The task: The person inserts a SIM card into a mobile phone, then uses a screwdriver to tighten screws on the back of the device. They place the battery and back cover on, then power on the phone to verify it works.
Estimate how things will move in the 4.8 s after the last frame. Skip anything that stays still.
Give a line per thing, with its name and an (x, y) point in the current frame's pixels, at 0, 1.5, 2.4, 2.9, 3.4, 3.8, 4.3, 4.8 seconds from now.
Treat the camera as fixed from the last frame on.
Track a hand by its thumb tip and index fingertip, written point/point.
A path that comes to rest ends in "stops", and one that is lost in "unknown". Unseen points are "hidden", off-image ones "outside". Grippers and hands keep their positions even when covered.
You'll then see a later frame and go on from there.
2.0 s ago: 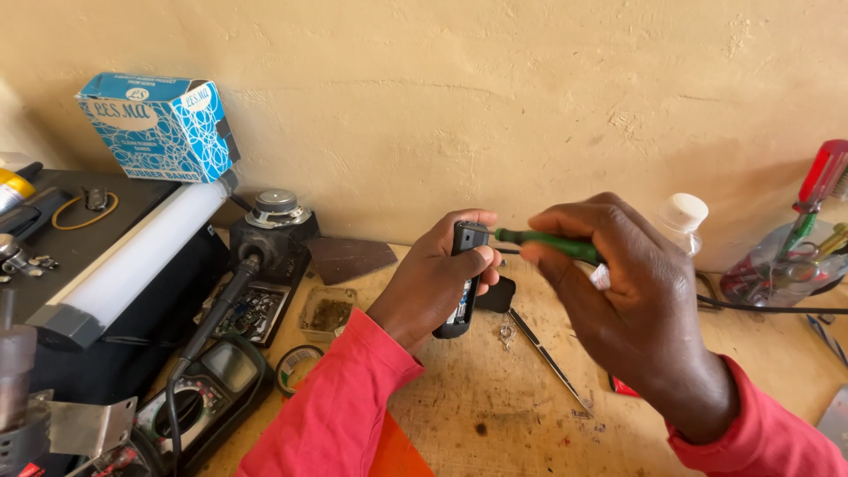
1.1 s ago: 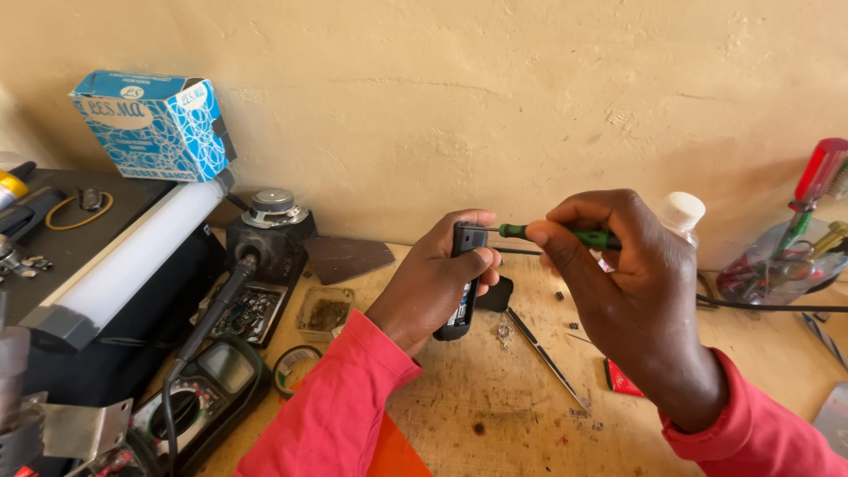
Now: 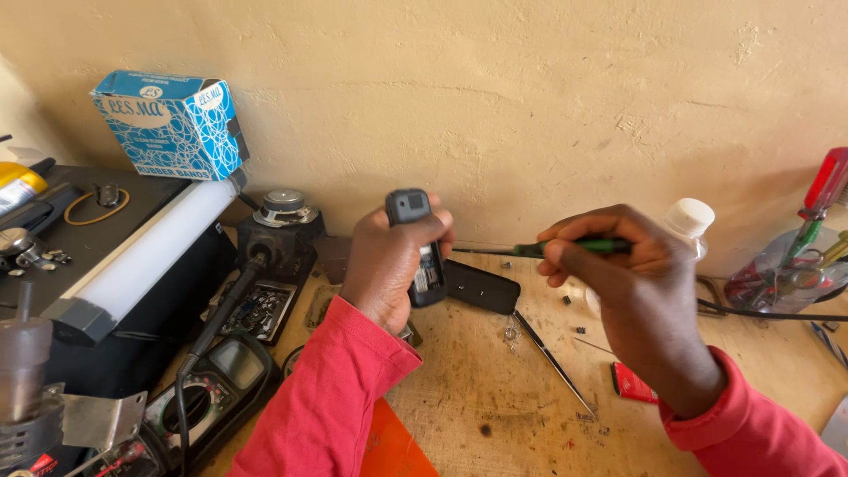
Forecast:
black mobile phone: (417, 248) (436, 263) stops
green-handled screwdriver: (546, 249) (563, 241) (565, 245) stops
left hand: (449, 220)/(441, 214) (472, 235)/(470, 222) (478, 248)/(471, 221) (478, 249)/(472, 222) (480, 254)/(477, 226) (481, 255)/(477, 226) (480, 257)/(478, 226) (480, 245)/(478, 230)
right hand: (545, 251)/(552, 242) (562, 242)/(573, 241) (563, 244)/(575, 247) (563, 245)/(576, 248) (559, 255)/(581, 248) stops

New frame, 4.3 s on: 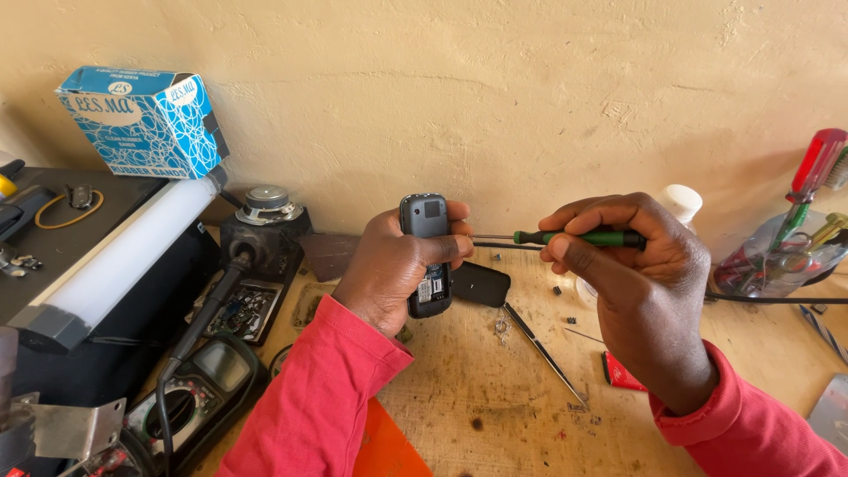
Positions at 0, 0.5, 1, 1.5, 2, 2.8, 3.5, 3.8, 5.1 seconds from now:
black mobile phone: (427, 256) (428, 256) (414, 256) (412, 256) (413, 254) (405, 252) (410, 245) (415, 238) (421, 233)
green-handled screwdriver: (556, 238) (557, 238) (506, 304) (494, 316) (490, 303) (491, 293) (516, 262) (531, 263) (538, 263)
left hand: (469, 249)/(467, 218) (469, 237)/(467, 222) (414, 178)/(434, 208) (410, 179)/(429, 207) (400, 174)/(422, 203) (398, 182)/(404, 206) (414, 192)/(414, 207) (415, 197)/(415, 203) (453, 229)/(446, 210)
right hand: (553, 240)/(574, 237) (552, 243)/(571, 238) (502, 307)/(514, 312) (494, 318)/(491, 324) (473, 306)/(477, 287) (479, 298)/(483, 281) (503, 271)/(515, 263) (526, 267)/(535, 268) (528, 265)/(539, 268)

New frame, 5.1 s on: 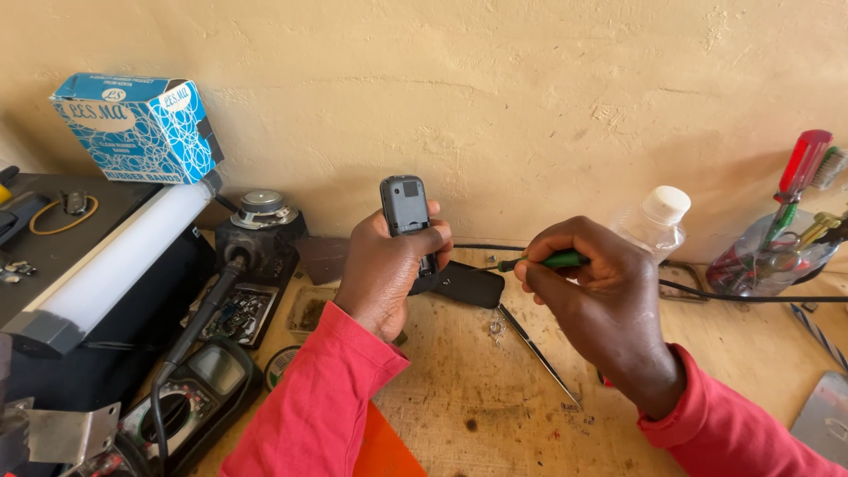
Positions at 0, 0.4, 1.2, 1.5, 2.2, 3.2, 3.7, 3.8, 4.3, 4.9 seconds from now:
black mobile phone: (412, 235) (407, 234) (423, 245) (424, 244) (424, 238) (430, 238) (417, 236) (408, 231) stops
green-handled screwdriver: (527, 264) (501, 269) (542, 247) (539, 248) (537, 251) (535, 254) (536, 257) (529, 264) (524, 266) (512, 276)
left hand: (444, 231)/(437, 211) (441, 226)/(433, 209) (455, 248)/(452, 226) (470, 251)/(455, 226) (466, 254)/(457, 220) (464, 260)/(461, 224) (452, 227)/(443, 211) (442, 213)/(434, 202) (422, 202)/(421, 200) (433, 207)/(427, 198)
right hand: (518, 266)/(528, 269) (492, 272)/(498, 276) (536, 250)/(556, 253) (533, 255)/(553, 256) (527, 258)/(547, 259) (524, 257)/(543, 264) (525, 259)/(544, 265) (518, 265)/(535, 273) (511, 273)/(533, 275) (499, 277)/(514, 280)

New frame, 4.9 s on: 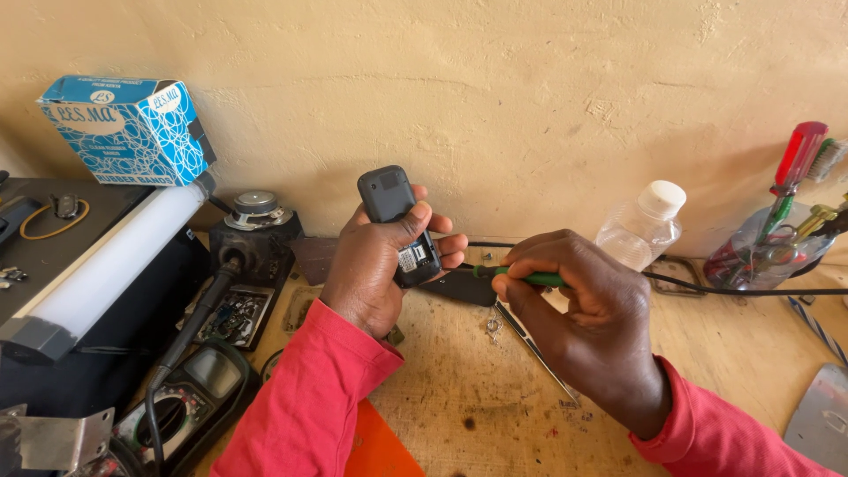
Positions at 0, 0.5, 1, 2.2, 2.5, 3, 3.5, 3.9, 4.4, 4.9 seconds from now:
black mobile phone: (401, 227) (403, 227) (400, 223) (392, 226) (394, 225) (394, 226) (417, 239) (430, 245) stops
green-handled screwdriver: (509, 274) (496, 273) (500, 262) (510, 267) (501, 270) (501, 270) (546, 237) (534, 255) (529, 262) (527, 264)
left hand: (429, 205)/(424, 197) (428, 206)/(425, 194) (429, 203)/(424, 192) (422, 206)/(411, 198) (424, 207)/(415, 200) (423, 207)/(415, 201) (411, 175)/(441, 215) (400, 176)/(463, 219) stops
right hand: (496, 275)/(511, 279) (477, 274)/(480, 252) (489, 265)/(496, 243) (495, 272)/(504, 270) (488, 274)/(496, 269) (488, 273)/(496, 268) (533, 243)/(559, 244) (515, 266)/(546, 265) (512, 266)/(535, 270) (511, 269)/(538, 271)

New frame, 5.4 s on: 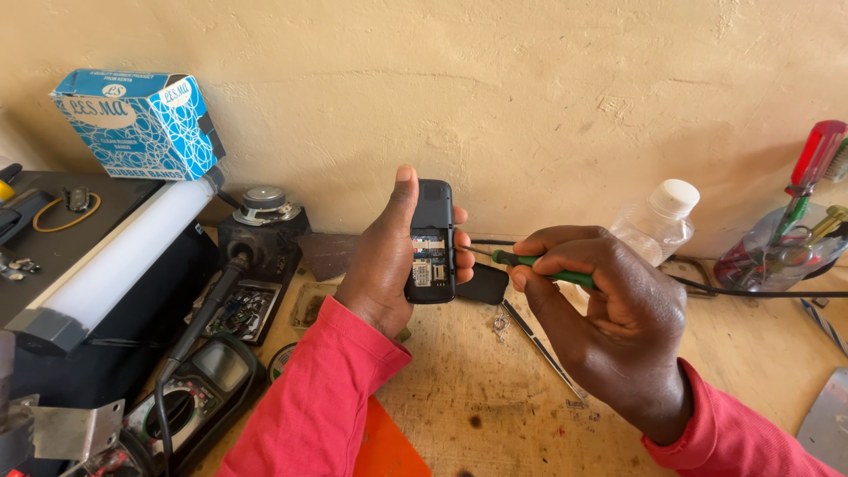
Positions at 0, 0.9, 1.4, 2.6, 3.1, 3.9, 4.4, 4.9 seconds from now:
left hand: (402, 168)/(464, 218) (410, 171)/(463, 221) (411, 171)/(464, 222) (467, 231)/(464, 219) (467, 230)/(464, 222) (454, 196)/(464, 218) (453, 193)/(466, 216) (457, 199)/(466, 221)
right hand: (516, 267)/(539, 276) (514, 272)/(534, 282) (515, 271)/(531, 283) (523, 263)/(543, 272) (521, 264)/(540, 276) (523, 263)/(545, 274) (519, 267)/(539, 278) (498, 273)/(511, 261)

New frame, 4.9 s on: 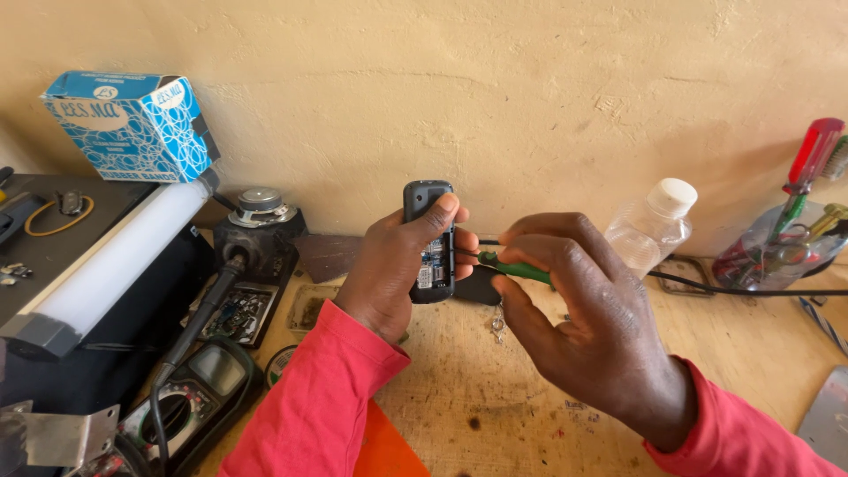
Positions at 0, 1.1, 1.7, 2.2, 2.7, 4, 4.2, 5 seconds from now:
black mobile phone: (431, 242) (426, 239) (428, 240) (395, 224) (402, 227) (433, 244) stops
green-handled screwdriver: (517, 268) (512, 255) (514, 252) (499, 260) (509, 251) (556, 234) (555, 237) (553, 242)
left hand: (455, 199)/(465, 221) (442, 192)/(454, 214) (443, 192)/(455, 211) (388, 169)/(411, 195) (376, 166)/(416, 197) (468, 239)/(465, 224) (470, 243)/(465, 225) (470, 246)/(466, 229)
right hand: (497, 272)/(510, 261) (492, 265)/(503, 235) (491, 259)/(505, 233) (485, 265)/(492, 263) (500, 258)/(509, 252) (545, 234)/(569, 235) (543, 237)/(569, 237) (538, 243)/(562, 244)

